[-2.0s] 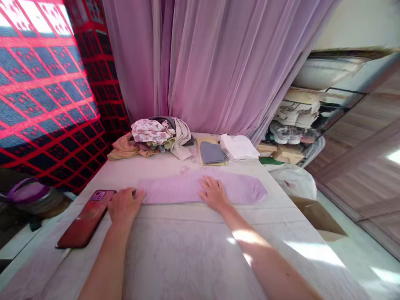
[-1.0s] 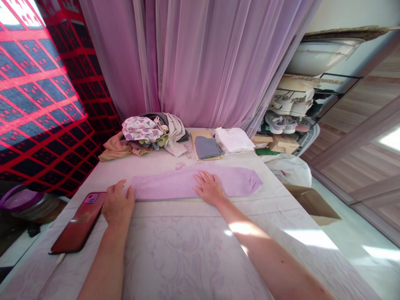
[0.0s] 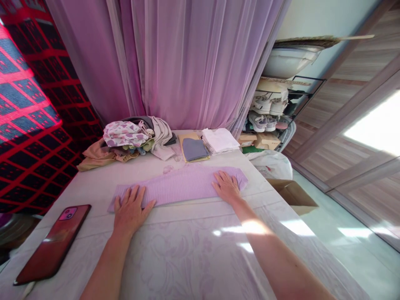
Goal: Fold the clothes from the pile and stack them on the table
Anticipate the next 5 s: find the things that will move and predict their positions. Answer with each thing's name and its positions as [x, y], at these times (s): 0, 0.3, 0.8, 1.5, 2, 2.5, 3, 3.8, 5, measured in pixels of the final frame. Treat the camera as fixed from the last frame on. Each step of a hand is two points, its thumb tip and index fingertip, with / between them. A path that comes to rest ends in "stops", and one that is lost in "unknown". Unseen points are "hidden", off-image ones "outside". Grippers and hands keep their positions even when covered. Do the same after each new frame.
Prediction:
lilac ribbed pants: [182, 185] [182, 185] [185, 183] [186, 184] [188, 177] [185, 186] [186, 176] [185, 185] [185, 185]
right hand: [214, 183]/[214, 175] [239, 175]/[241, 170] [238, 179]/[242, 179] [242, 182]/[236, 178] [248, 164]/[241, 162] [231, 162]/[230, 157] [244, 151]/[242, 145] [199, 179]/[196, 172] [205, 183]/[206, 174]

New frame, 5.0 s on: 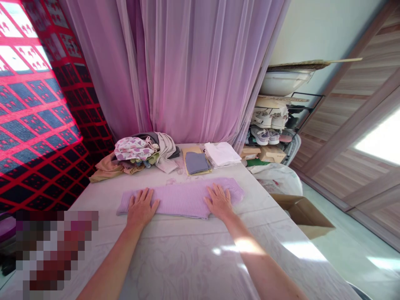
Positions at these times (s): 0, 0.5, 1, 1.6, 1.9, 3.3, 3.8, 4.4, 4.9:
left hand: [157, 200]/[153, 190] [152, 201]/[153, 194] [139, 220]/[138, 209] [134, 221]/[127, 210] [134, 221]/[125, 212] [125, 219]/[122, 209] [126, 219]/[123, 209] [126, 217]/[121, 208] [126, 217]/[114, 211]
right hand: [207, 197]/[208, 188] [215, 198]/[217, 189] [215, 198]/[215, 192] [211, 201]/[210, 190] [202, 217]/[197, 208] [203, 218]/[199, 205] [189, 224]/[185, 212] [184, 222]/[180, 215] [185, 222]/[181, 214]

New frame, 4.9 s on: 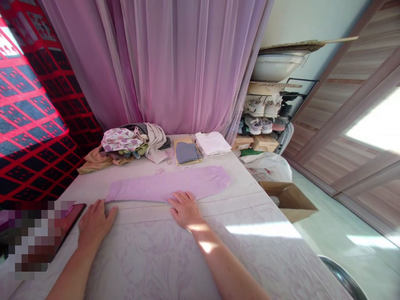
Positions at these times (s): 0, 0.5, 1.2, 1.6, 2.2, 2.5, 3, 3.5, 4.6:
lilac ribbed pants: [171, 185] [171, 185] [171, 185] [171, 185] [178, 186] [180, 186] [190, 185] [192, 184] [196, 184]
left hand: [113, 206]/[103, 200] [114, 206]/[103, 201] [113, 206]/[104, 201] [109, 204]/[106, 200] [115, 194]/[110, 198] [115, 189]/[109, 187] [165, 184]/[166, 179] [174, 187]/[175, 183] [154, 205]/[152, 192]
right hand: [171, 208]/[167, 201] [172, 208]/[168, 202] [172, 207]/[167, 201] [173, 207]/[168, 202] [174, 208]/[168, 202] [176, 205]/[170, 200] [194, 189]/[189, 188] [192, 190]/[187, 188] [155, 173]/[154, 169]

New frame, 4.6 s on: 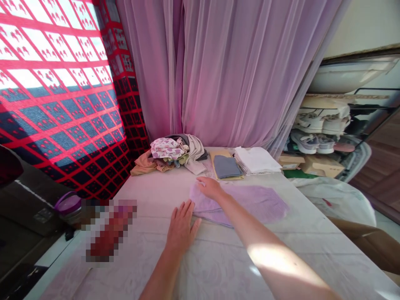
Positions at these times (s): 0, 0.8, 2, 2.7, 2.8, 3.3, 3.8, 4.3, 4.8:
left hand: [197, 219]/[193, 204] [198, 220]/[196, 205] [200, 222]/[199, 206] [199, 221]/[199, 205] [199, 222]/[200, 206] [199, 223]/[200, 208] [194, 216]/[198, 210] [192, 214]/[195, 212] [177, 207]/[180, 203]
right hand: [198, 184]/[195, 179] [193, 189]/[193, 190] [189, 187]/[195, 190] [221, 195]/[221, 189] [221, 198]/[222, 190] [194, 189]/[192, 190] [193, 188]/[191, 189] [185, 192]/[186, 183] [185, 193]/[188, 184]

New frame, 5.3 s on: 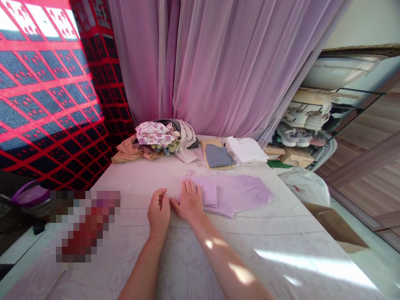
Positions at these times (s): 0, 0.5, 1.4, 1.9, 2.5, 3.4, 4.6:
lilac ribbed pants: [227, 193] [227, 193] [226, 193] [233, 183] [242, 189] [247, 190] [249, 187]
right hand: [171, 198]/[182, 182] [179, 201]/[183, 188] [186, 194]/[185, 192] [254, 177]/[249, 175] [271, 190]/[270, 185] [230, 183]/[231, 176] [232, 197]/[231, 190]

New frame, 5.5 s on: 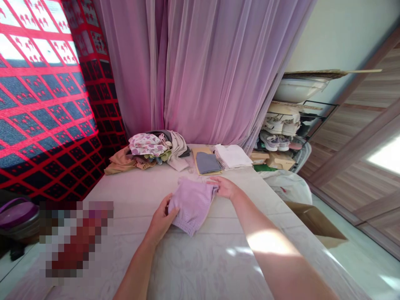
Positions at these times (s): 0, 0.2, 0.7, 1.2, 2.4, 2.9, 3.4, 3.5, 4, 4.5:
lilac ribbed pants: [193, 203] [193, 205] [191, 204] [200, 167] [207, 160] stops
left hand: [178, 207]/[173, 194] [179, 205]/[175, 195] [180, 207]/[177, 203] [170, 198]/[173, 200] [179, 205]/[177, 205] [179, 205]/[177, 204] [179, 206]/[177, 204] [179, 206]/[176, 204] [179, 206]/[176, 204] [179, 203]/[175, 204]
right hand: [211, 179]/[208, 179] [216, 188]/[212, 189] [201, 202]/[199, 195] [210, 168]/[207, 155] [201, 165]/[203, 159] [199, 176]/[198, 169] [200, 197]/[194, 195] [201, 198]/[195, 196] [206, 195]/[200, 195] [220, 186]/[216, 187]

